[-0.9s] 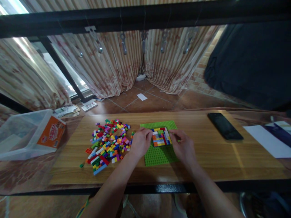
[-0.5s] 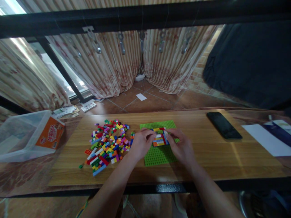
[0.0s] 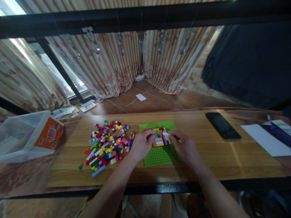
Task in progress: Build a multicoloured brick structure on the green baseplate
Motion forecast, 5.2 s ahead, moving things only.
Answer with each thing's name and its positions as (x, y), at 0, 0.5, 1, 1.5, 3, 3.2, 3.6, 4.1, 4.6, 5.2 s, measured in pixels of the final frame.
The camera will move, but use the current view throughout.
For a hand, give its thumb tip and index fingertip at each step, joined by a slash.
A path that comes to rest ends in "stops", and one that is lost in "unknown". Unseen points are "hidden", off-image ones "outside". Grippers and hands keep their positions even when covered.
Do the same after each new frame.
short white brick: (165, 134) (165, 135) (165, 134) (166, 131) (154, 134) (153, 134) (154, 135) stops
left hand: (153, 136)/(158, 136) (154, 140)/(158, 133) (157, 141)/(161, 133) (156, 141)/(158, 131) (151, 137)/(151, 139) (151, 137)/(152, 138) (152, 138)/(153, 139) (153, 139)/(154, 140) (158, 144)/(157, 136) (153, 143)/(158, 131)

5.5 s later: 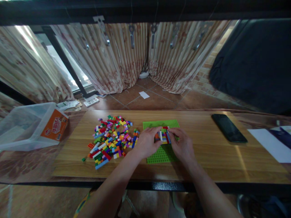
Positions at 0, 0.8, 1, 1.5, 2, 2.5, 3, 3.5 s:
right hand: (170, 133)/(166, 132) (167, 135)/(164, 133) (166, 135)/(164, 133) (166, 135)/(164, 132) (169, 134)/(165, 132) (164, 136)/(164, 133) stops

